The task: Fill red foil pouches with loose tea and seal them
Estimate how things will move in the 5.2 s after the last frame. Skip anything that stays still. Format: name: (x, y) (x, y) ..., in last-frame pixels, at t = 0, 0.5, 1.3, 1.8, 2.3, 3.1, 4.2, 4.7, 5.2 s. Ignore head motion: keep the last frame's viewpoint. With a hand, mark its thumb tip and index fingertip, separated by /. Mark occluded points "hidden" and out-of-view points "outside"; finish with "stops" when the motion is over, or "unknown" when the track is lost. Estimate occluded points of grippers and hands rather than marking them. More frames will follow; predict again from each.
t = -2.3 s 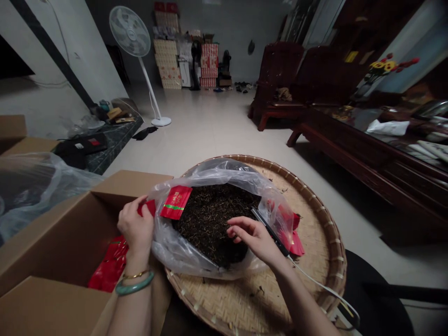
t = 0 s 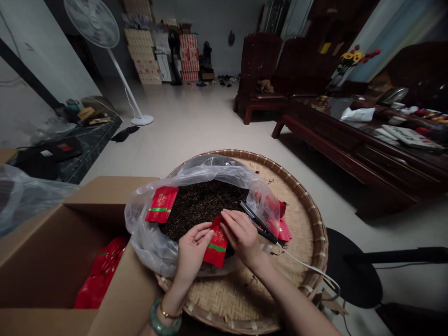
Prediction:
red foil pouch with green stripe: (216, 244) (216, 239) (216, 231) (217, 225) (206, 224) (181, 219) (183, 219) (190, 219) (203, 220)
left hand: (215, 231)/(212, 225) (214, 233)/(213, 227) (198, 222)/(207, 220) (213, 235)/(217, 218) (209, 229)/(207, 213) (189, 221)/(178, 209) (190, 221)/(181, 209) (196, 223)/(188, 211) (206, 224)/(201, 211)
right hand: (225, 226)/(218, 212) (226, 223)/(222, 223) (221, 234)/(211, 233) (210, 229)/(210, 240) (206, 225)/(197, 225) (205, 228)/(193, 212) (208, 217)/(200, 210) (223, 198)/(218, 197) (233, 196)/(228, 192)

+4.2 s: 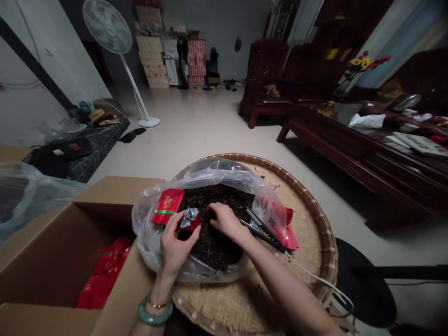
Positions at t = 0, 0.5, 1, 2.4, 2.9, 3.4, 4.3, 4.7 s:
red foil pouch with green stripe: (190, 222) (197, 222) (209, 225) (209, 233) (209, 235) (201, 226) (211, 227) (211, 227)
left hand: (197, 225)/(187, 212) (202, 227)/(195, 214) (212, 228)/(208, 215) (217, 228)/(208, 214) (216, 231)/(207, 216) (209, 225)/(198, 206) (216, 228)/(209, 206) (217, 227)/(209, 206)
right hand: (214, 221)/(206, 214) (230, 202)/(225, 201) (240, 201)/(235, 197) (237, 204)/(225, 200) (230, 220)/(221, 221) (226, 231)/(216, 223) (221, 221)/(215, 219) (216, 232)/(211, 226)

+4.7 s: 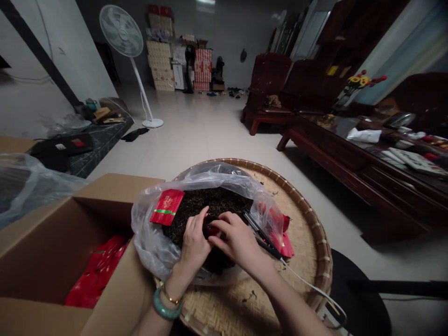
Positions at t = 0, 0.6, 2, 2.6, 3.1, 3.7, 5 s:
red foil pouch with green stripe: (209, 229) (217, 228) (219, 236) (220, 242) (222, 238) (221, 238) (217, 241)
black corded heat sealer: (264, 238) (264, 238) (264, 238) (264, 238) (264, 238) (243, 234) (241, 236)
left hand: (215, 229)/(208, 207) (215, 218)/(216, 210) (221, 221)/(221, 220) (223, 223)/(222, 228) (230, 241)/(228, 234) (226, 241)/(231, 232) (225, 243)/(226, 233)
right hand: (214, 233)/(210, 227) (224, 223)/(216, 218) (226, 218)/(229, 223) (223, 224)/(227, 225) (226, 221)/(233, 226) (239, 241)/(230, 241) (235, 233)/(232, 231)

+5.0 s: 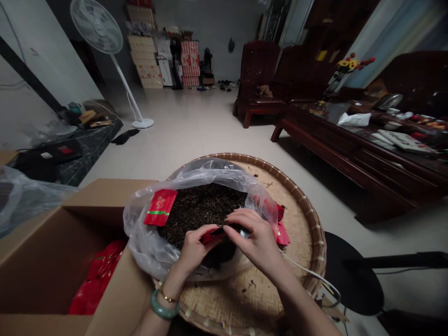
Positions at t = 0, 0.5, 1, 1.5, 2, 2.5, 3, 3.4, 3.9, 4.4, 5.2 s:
red foil pouch with green stripe: (212, 237) (211, 240) (211, 244) (214, 243) (216, 240) (215, 241) (217, 245) (219, 240) (220, 230) (217, 227) (212, 251)
black corded heat sealer: (234, 231) (235, 228) (259, 227) (259, 227) (259, 227) (251, 224) (233, 225) (235, 219) (252, 220) (255, 220) (264, 249)
left hand: (220, 238)/(220, 229) (219, 243)/(221, 232) (218, 246)/(223, 238) (221, 241)/(221, 237) (226, 232)/(223, 227) (226, 231)/(223, 228) (232, 239)/(229, 233) (233, 243)/(230, 235) (231, 240)/(226, 235) (227, 238)/(222, 233) (222, 221)/(220, 230)
right hand: (226, 228)/(223, 226) (230, 244)/(219, 239) (217, 258)/(211, 247) (225, 232)/(223, 232) (224, 220)/(223, 226) (245, 226)/(244, 211) (228, 232)/(220, 221) (229, 223)/(222, 217) (237, 214)/(231, 206) (241, 214)/(238, 205) (220, 226)/(222, 233)

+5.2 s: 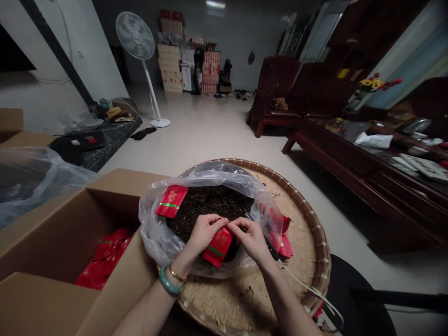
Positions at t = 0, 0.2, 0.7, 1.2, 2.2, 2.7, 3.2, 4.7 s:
red foil pouch with green stripe: (218, 245) (222, 249) (232, 242) outside hidden hidden hidden hidden
red foil pouch with green stripe: hidden hidden hidden hidden hidden hidden (178, 196) (220, 223)
stack of red foil pouches: (171, 201) (171, 201) (171, 201) (171, 201) (181, 196) (178, 195) (176, 206) (172, 204)
black corded heat sealer: (272, 250) (272, 250) (272, 250) (272, 250) (272, 250) (272, 250) (252, 231) (262, 227)
left hand: (230, 219)/(227, 228) (229, 220)/(227, 234) (217, 216)/(226, 221) (200, 223)/(203, 215) (186, 205)/(174, 188) (183, 205)/(174, 191) (178, 199)/(175, 197) (221, 216)/(216, 218)
right hand: (228, 224)/(228, 231) (231, 227)/(232, 236) (248, 228)/(253, 233) (188, 253)/(191, 228) (241, 246)/(235, 241) (239, 250)/(232, 246) (247, 239)/(251, 225) (230, 222)/(228, 209)

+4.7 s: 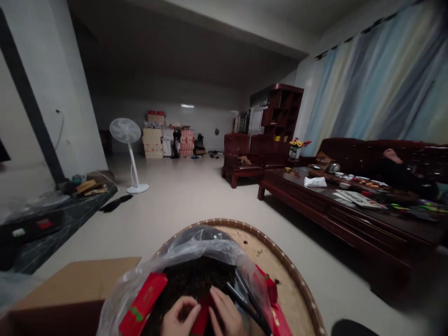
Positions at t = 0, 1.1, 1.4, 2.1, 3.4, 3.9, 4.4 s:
red foil pouch with green stripe: (203, 315) (215, 319) (209, 313) (205, 324) (183, 313) stops
left hand: (203, 304)/(199, 308) (208, 320)/(213, 318) (198, 313)/(202, 310) outside/(203, 312) (186, 325)/(182, 304) stops
right hand: (214, 310)/(209, 291) (215, 322)/(212, 321) (214, 317)/(208, 314) (210, 317)/(199, 330) outside/(201, 317) (211, 323)/(205, 308) (206, 303)/(204, 289)

